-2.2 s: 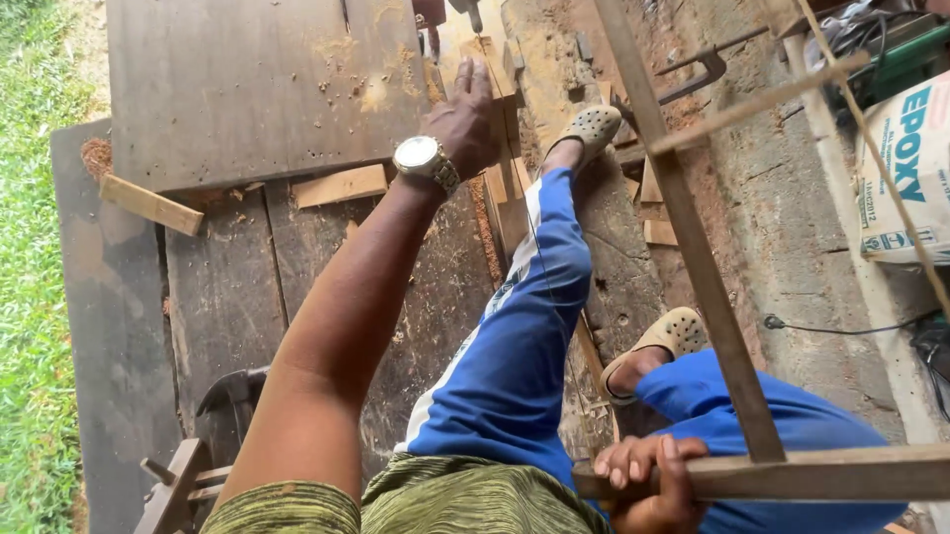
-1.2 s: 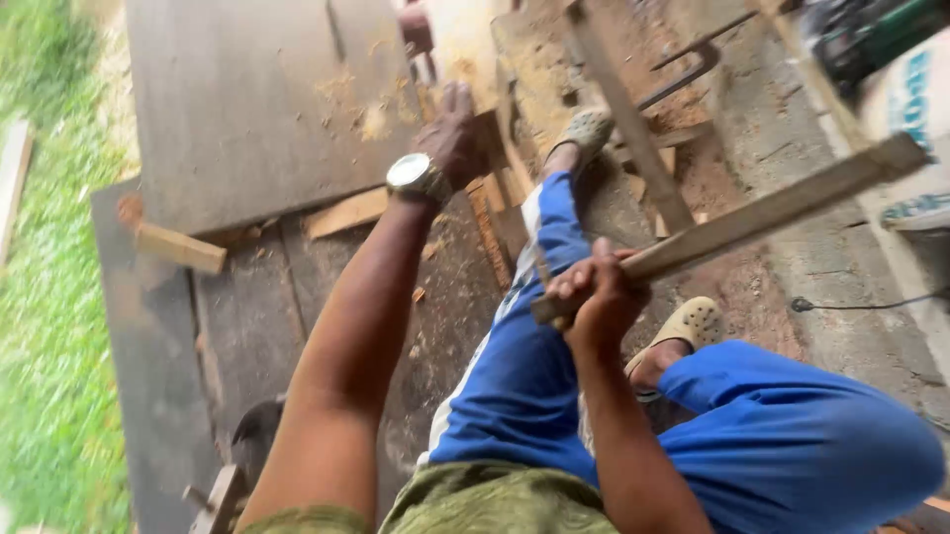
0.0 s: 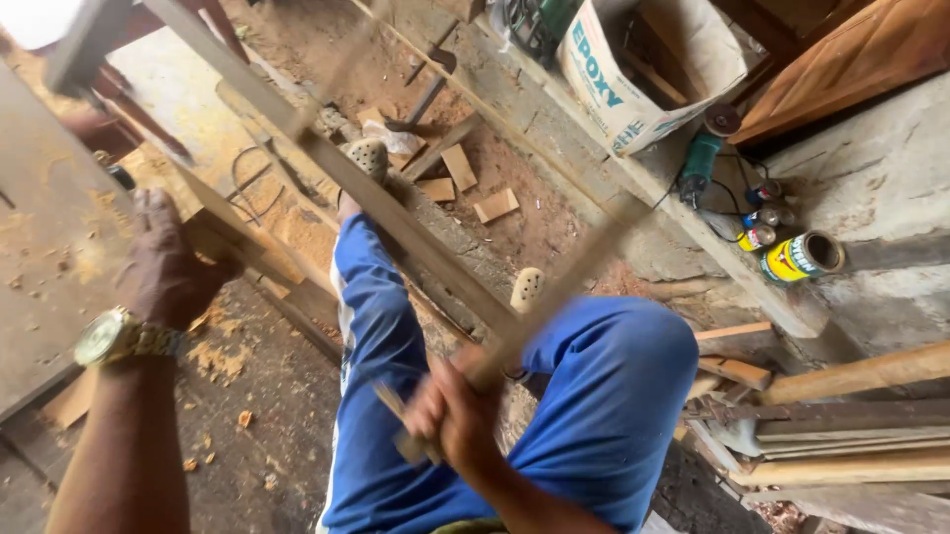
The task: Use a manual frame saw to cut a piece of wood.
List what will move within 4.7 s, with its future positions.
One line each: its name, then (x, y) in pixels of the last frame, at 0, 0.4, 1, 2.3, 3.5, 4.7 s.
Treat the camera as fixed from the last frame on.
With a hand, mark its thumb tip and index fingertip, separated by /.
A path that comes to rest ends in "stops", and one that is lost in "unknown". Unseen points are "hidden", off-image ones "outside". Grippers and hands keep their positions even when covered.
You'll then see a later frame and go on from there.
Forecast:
wooden frame saw: (341, 171) (360, 182) (361, 181) (316, 172) (334, 181) (309, 156)
left hand: (244, 262)/(148, 187) (242, 264)/(150, 187) (240, 258)/(152, 188) (196, 256)/(154, 188) (210, 264)/(151, 190) (188, 258)/(148, 190)
right hand: (442, 369)/(463, 356) (477, 403)/(489, 409) (444, 365)/(461, 371) (415, 354)/(426, 344) (439, 367)/(449, 379) (383, 292)/(389, 321)

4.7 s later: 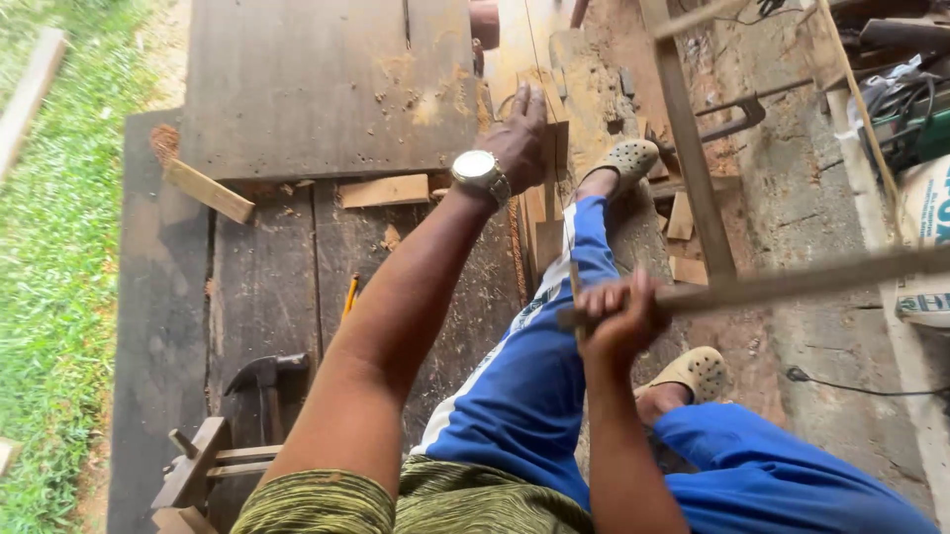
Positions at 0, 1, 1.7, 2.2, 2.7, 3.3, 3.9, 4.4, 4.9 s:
wooden frame saw: (683, 126) (706, 182) (706, 179) (691, 134) (695, 173) (710, 212) (720, 204) (689, 113) (687, 101)
left hand: (518, 148)/(530, 84) (528, 144)/(532, 85) (548, 151)/(532, 86) (515, 156)/(533, 84) (520, 158)/(538, 85) (520, 153)/(536, 85) (523, 155)/(539, 88) (554, 209)/(514, 115) (576, 228)/(533, 179)
right hand: (643, 270)/(628, 294) (669, 361)/(654, 378) (674, 384)/(661, 406) (648, 284)/(637, 308) (660, 372)/(642, 395) (685, 460)/(676, 477) (697, 457)/(687, 469) (650, 273)/(636, 292) (656, 273)/(640, 297)

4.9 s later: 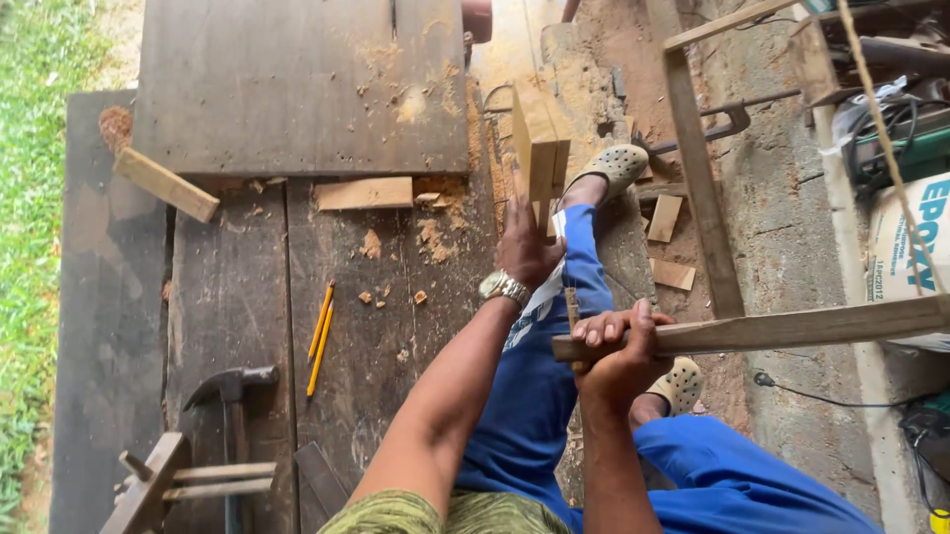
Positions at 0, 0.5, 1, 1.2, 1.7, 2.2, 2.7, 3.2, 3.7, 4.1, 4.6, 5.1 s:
wooden frame saw: (689, 126) (685, 115) (685, 106) (681, 111) (678, 132) (687, 139) (742, 182) (699, 146) (665, 131) (689, 182) (707, 231) (689, 181)
left hand: (563, 240)/(520, 187) (557, 242)/(516, 191) (554, 235)/(516, 187) (554, 236)/(518, 190) (556, 268)/(523, 207) (437, 412)/(428, 357) (427, 394)/(435, 357) (427, 395)/(433, 355) (440, 416)/(428, 354) (479, 300)/(452, 237) (524, 185)/(525, 103) (512, 200)/(523, 110)
right hand: (646, 302)/(628, 326) (660, 297)/(640, 325) (660, 278)/(643, 303) (657, 277)/(647, 294) (636, 298)/(624, 320) (631, 298)/(638, 308) (633, 282)/(718, 245) (620, 295)/(705, 252) (606, 300)/(634, 292) (619, 323)/(635, 328) (657, 478)/(685, 470) (621, 311)/(642, 309)

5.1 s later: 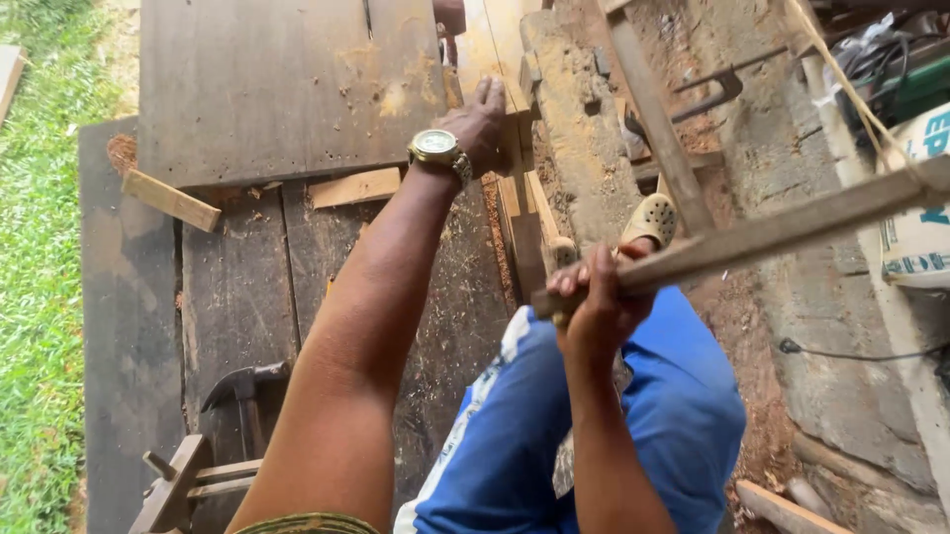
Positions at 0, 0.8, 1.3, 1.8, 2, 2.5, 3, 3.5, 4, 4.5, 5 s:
wooden frame saw: (653, 111) (656, 123) (665, 142) (681, 178) (678, 181) (689, 156) (678, 107) (669, 152) (682, 181) (668, 121) (657, 128)
left hand: (492, 167)/(493, 76) (495, 146)/(492, 72) (479, 135)/(491, 62) (503, 164)/(493, 66) (489, 154)/(493, 69) (510, 160)/(489, 73) (513, 167)/(497, 71) (490, 133)/(483, 67) (497, 169)/(491, 73) (488, 153)/(493, 71) (481, 146)/(493, 64)
right hand: (603, 253)/(625, 249) (607, 255)/(631, 255) (636, 366)/(659, 356) (643, 390)/(669, 381) (639, 411)/(665, 403) (658, 399)/(662, 403) (623, 267)/(625, 284) (665, 383)/(650, 405) (685, 450)/(671, 465) (634, 244)/(620, 274) (637, 297)/(622, 318)

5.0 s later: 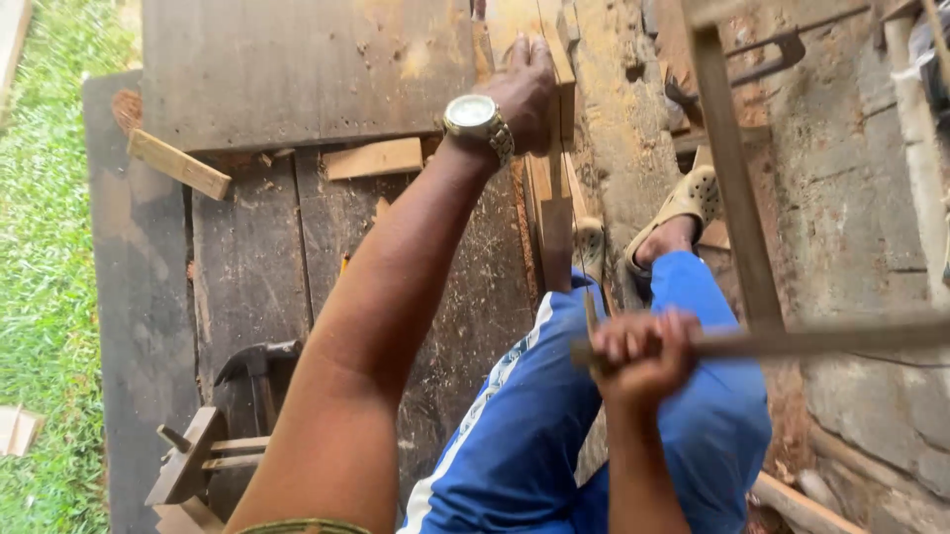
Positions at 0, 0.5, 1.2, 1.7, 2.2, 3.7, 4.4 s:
wooden frame saw: (723, 126) (743, 196) (742, 196) (736, 134) (717, 112) (734, 127) (745, 120)
right hand: (680, 313)/(660, 335) (714, 483)/(697, 492) (714, 489)/(698, 494) (692, 319)/(675, 340) (668, 254)/(650, 273) (676, 269)/(656, 298) (678, 260)/(662, 287)

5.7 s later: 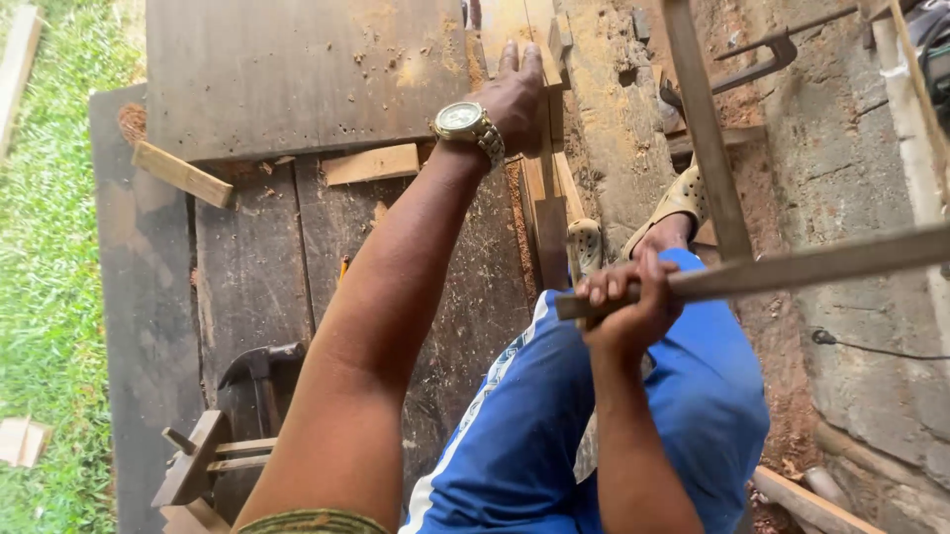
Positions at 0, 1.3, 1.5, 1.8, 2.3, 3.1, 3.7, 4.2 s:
wooden frame saw: (701, 111) (700, 126) (717, 110) (728, 192) (720, 159) (724, 182) (726, 177) (708, 121)
right hand: (660, 264)/(635, 290) (664, 303)/(642, 323) (671, 253)/(652, 283) (698, 461)/(687, 470) (693, 356)/(674, 375) (693, 450)/(681, 458) (691, 398)/(676, 412) (654, 245)/(633, 274)

